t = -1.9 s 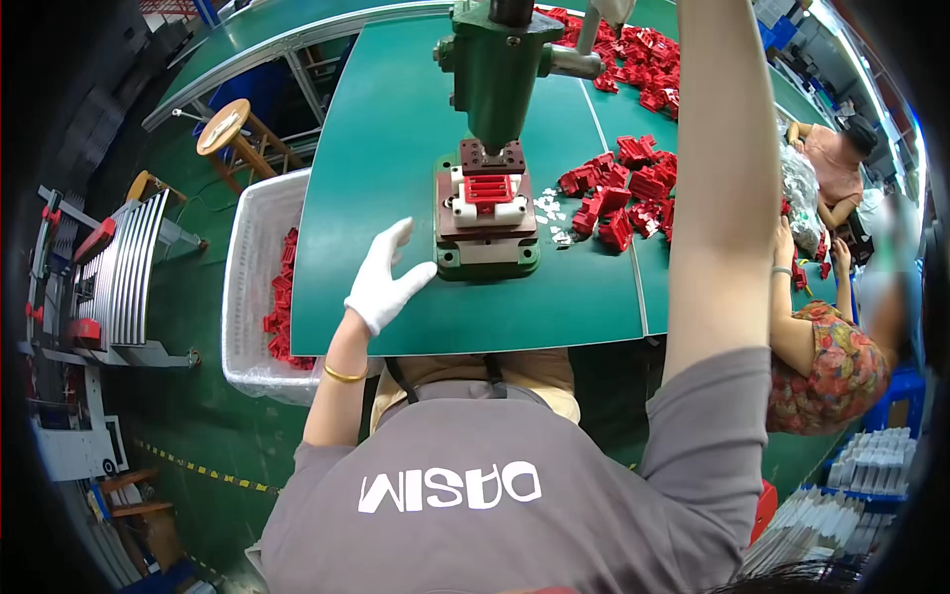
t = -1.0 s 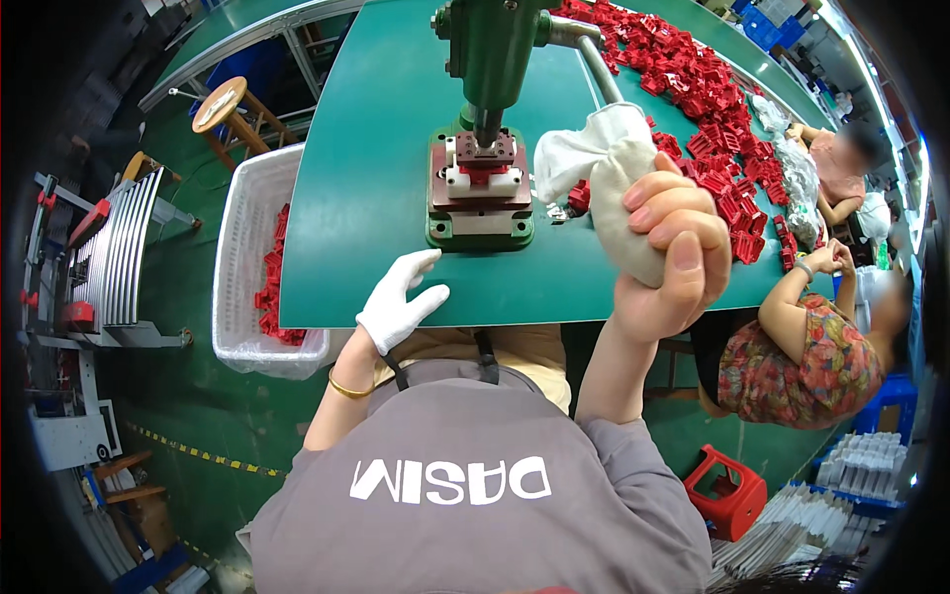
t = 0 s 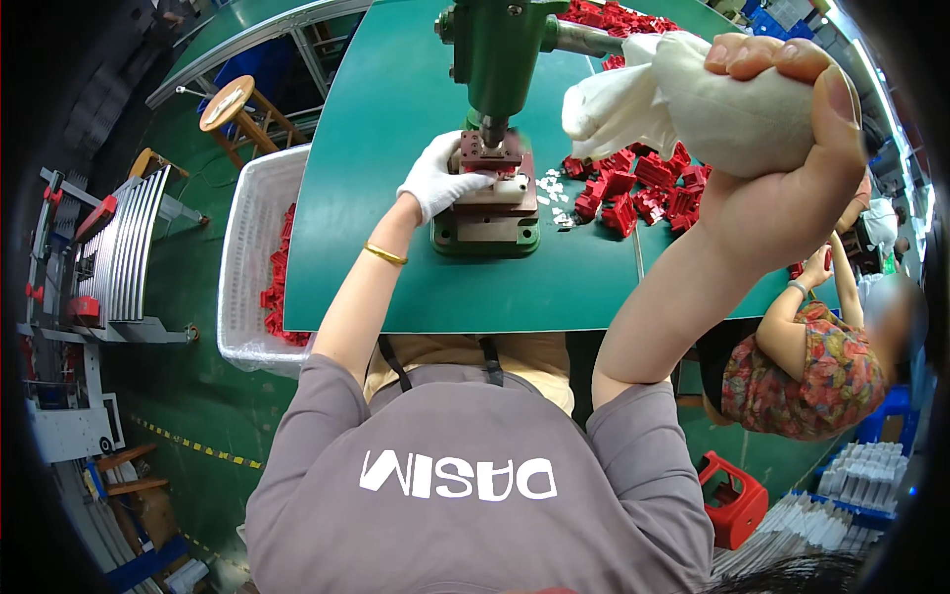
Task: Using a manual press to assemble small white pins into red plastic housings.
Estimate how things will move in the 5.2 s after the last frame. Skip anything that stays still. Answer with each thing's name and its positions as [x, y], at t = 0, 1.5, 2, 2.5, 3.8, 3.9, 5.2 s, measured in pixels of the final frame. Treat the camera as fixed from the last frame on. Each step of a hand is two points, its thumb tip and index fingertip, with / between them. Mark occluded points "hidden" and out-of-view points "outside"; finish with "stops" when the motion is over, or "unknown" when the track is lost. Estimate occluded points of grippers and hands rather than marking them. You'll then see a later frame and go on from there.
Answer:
press lever with cloth-wrapped handle: [720, 104] hidden [606, 16] hidden hidden hidden hidden
red plastic housing: [490, 172] [441, 151] [468, 176] [476, 235] [384, 238] [353, 234] hidden
red plastic housing: [589, 202] [589, 202] [589, 202] [589, 202] [589, 202] [589, 202] [526, 267]
left hand: [490, 178]/[478, 140] [502, 193]/[499, 163] [483, 200]/[462, 151] [481, 259]/[461, 203] [379, 252]/[381, 215] [345, 248]/[346, 213] [514, 299]/[511, 228]

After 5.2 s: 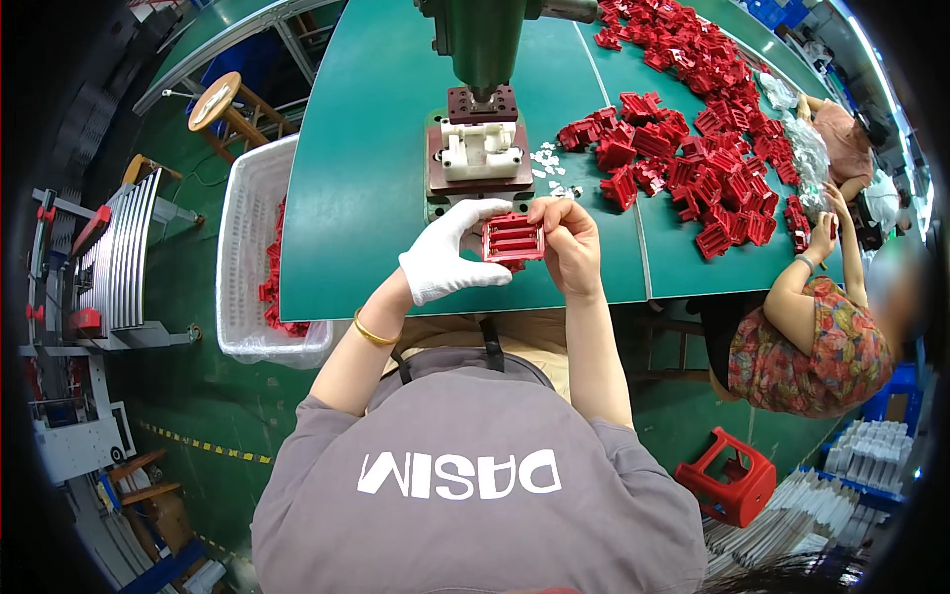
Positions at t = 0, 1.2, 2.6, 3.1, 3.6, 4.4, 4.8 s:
press lever with cloth-wrapped handle: hidden hidden hidden outside [624, 168] [659, 4] outside
red plastic housing: [514, 239] [480, 138] stops
left hand: [508, 276]/[501, 204] [478, 154]/[476, 120] [429, 230]/[407, 190] [431, 261]/[413, 216] [459, 266]/[448, 221] [449, 250]/[434, 202] [460, 174]/[436, 126]
right hand: [542, 232]/[547, 228] [510, 232]/[511, 225] [490, 116]/[512, 76] outside [673, 251]/[652, 250] unknown

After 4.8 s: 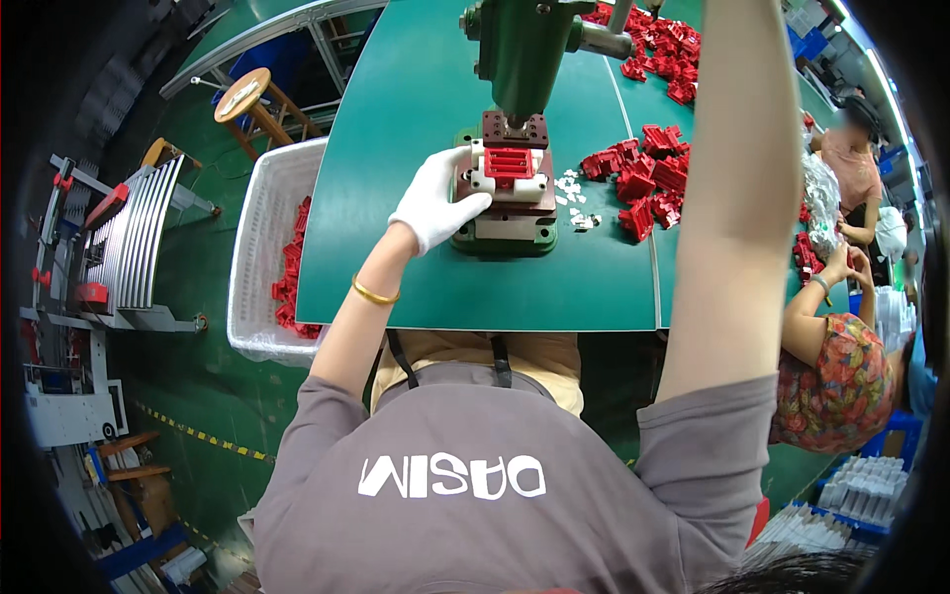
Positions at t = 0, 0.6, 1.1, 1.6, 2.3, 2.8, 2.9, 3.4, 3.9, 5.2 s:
press lever with cloth-wrapped handle: [622, 15] [629, 3] [629, 3] [629, 3] [629, 3] [629, 3] [629, 3] [629, 3] [629, 3] [622, 223]
red plastic housing: [508, 163] [499, 150] [473, 164] [417, 181] hidden hidden hidden hidden hidden hidden
red plastic housing: [637, 221] [637, 221] [637, 221] [638, 221] [601, 212] [511, 212] [507, 197] [508, 163] [505, 170] [505, 170]
left hand: [485, 196]/[465, 146] [498, 163]/[498, 123] [475, 185]/[460, 138] [416, 205]/[407, 155] [382, 223]/[372, 193] [507, 237]/[503, 185] [504, 220]/[492, 174] [503, 177]/[495, 140] [485, 196]/[464, 134] [479, 276]/[471, 237]

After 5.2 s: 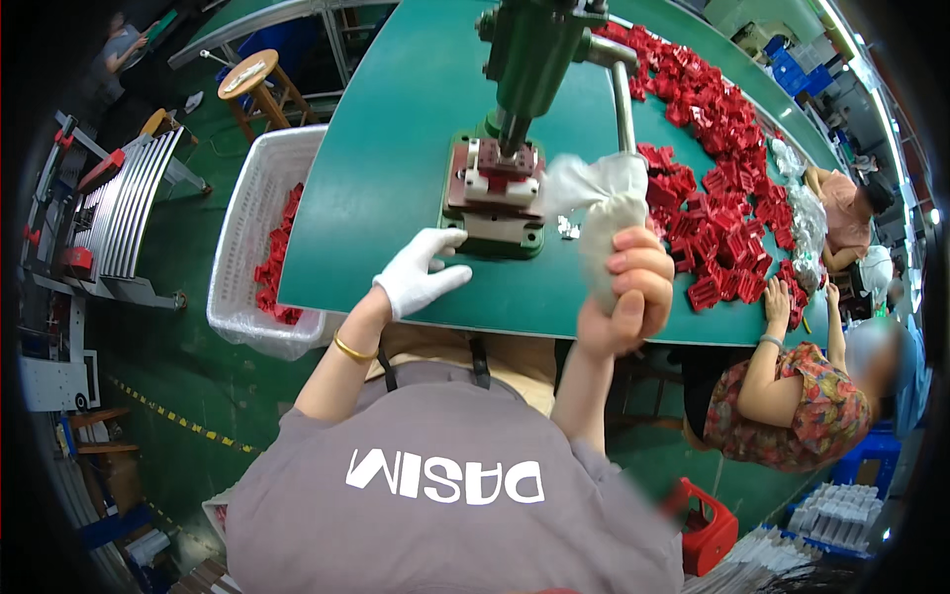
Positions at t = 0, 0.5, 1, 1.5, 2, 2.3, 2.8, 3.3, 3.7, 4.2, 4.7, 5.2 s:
press lever with cloth-wrapped handle: [615, 223] [697, 30] [635, 31] stops
red plastic housing: [502, 177] [502, 177] [501, 167] [507, 157] [468, 219] [464, 227] [360, 188] hidden hidden hidden hidden hidden
red plastic housing: [624, 199] [624, 199] [624, 199] [624, 199] [624, 199] [624, 199] [624, 199] [625, 200] [547, 213] [503, 211] [503, 159] [503, 168]
left hand: [465, 273]/[462, 235] [459, 251]/[451, 209] [508, 188]/[514, 148] [519, 179]/[514, 136] [473, 247]/[466, 184] [466, 258]/[464, 192] [360, 207]/[357, 168] [292, 231]/[272, 215] [510, 255]/[498, 192] [497, 243]/[488, 179] [499, 173]/[496, 137] [485, 202]/[475, 139]

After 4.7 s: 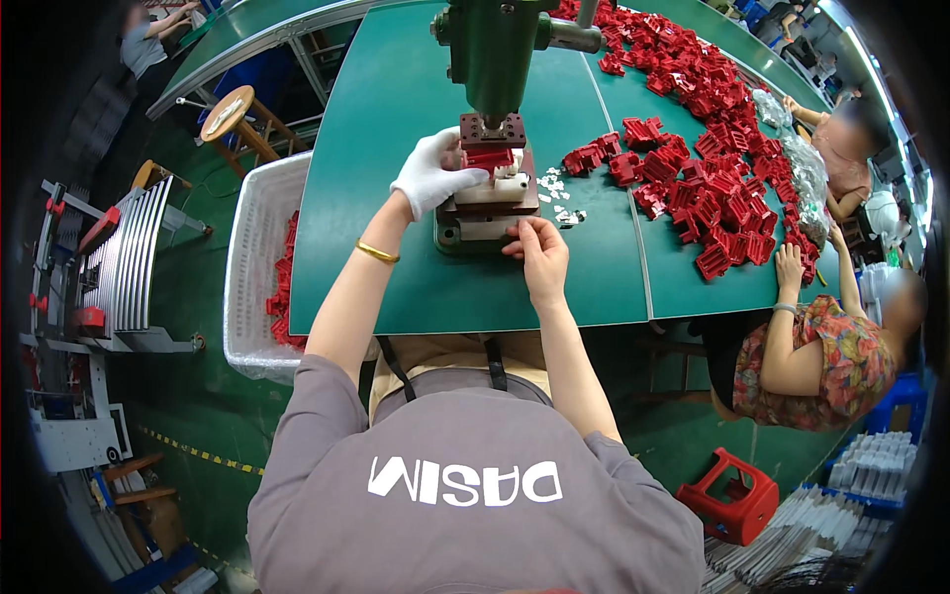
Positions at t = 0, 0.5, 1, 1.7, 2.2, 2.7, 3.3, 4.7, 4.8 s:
red plastic housing: [487, 157] [488, 166] [488, 166] [463, 142] [507, 282] [513, 278] [511, 278] [473, 185] [473, 178]
small white pin: hidden hidden hidden hidden [584, 215] [555, 250] [532, 268] hidden hidden
left hand: [485, 172]/[477, 135] [476, 203]/[456, 142] [470, 198]/[456, 151] [478, 165]/[472, 125] [510, 303]/[499, 261] [515, 299]/[501, 257] [521, 294]/[502, 259] [488, 223]/[465, 176] [486, 207]/[463, 164]
right hand: [524, 222]/[518, 222] [580, 162]/[573, 159] [629, 119]/[623, 113] [594, 223]/[597, 219] [589, 219]/[591, 221] [565, 250]/[560, 251] [536, 268]/[538, 272] [551, 265]/[550, 269] [551, 266]/[549, 269]

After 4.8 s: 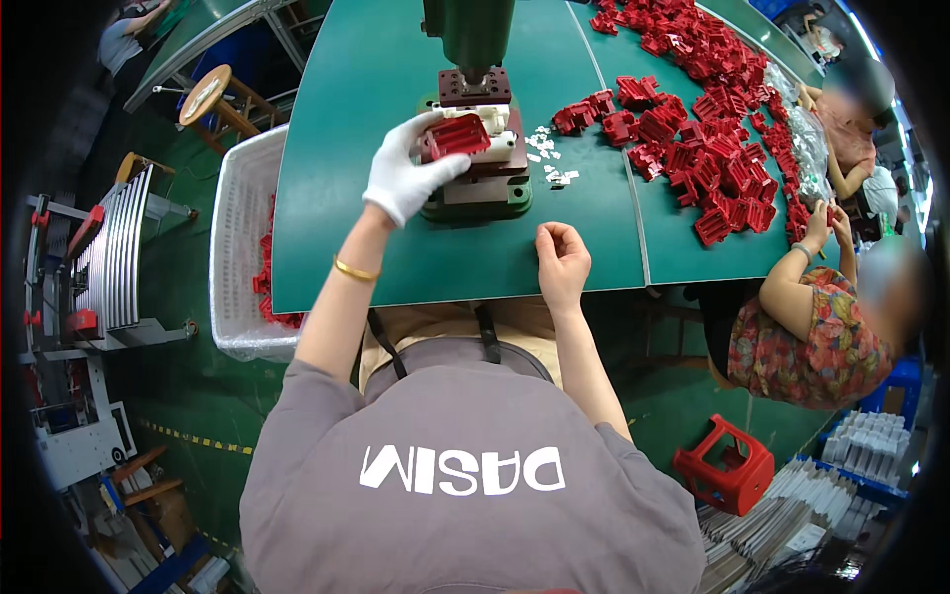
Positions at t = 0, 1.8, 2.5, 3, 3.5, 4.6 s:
press lever with cloth-wrapped handle: hidden outside [719, 20] [722, 14] hidden outside
left hand: [470, 168]/[446, 124] [424, 275]/[413, 237] [455, 276]/[449, 237] [453, 266]/[446, 227] [449, 252]/[439, 209] [438, 185]/[420, 137]

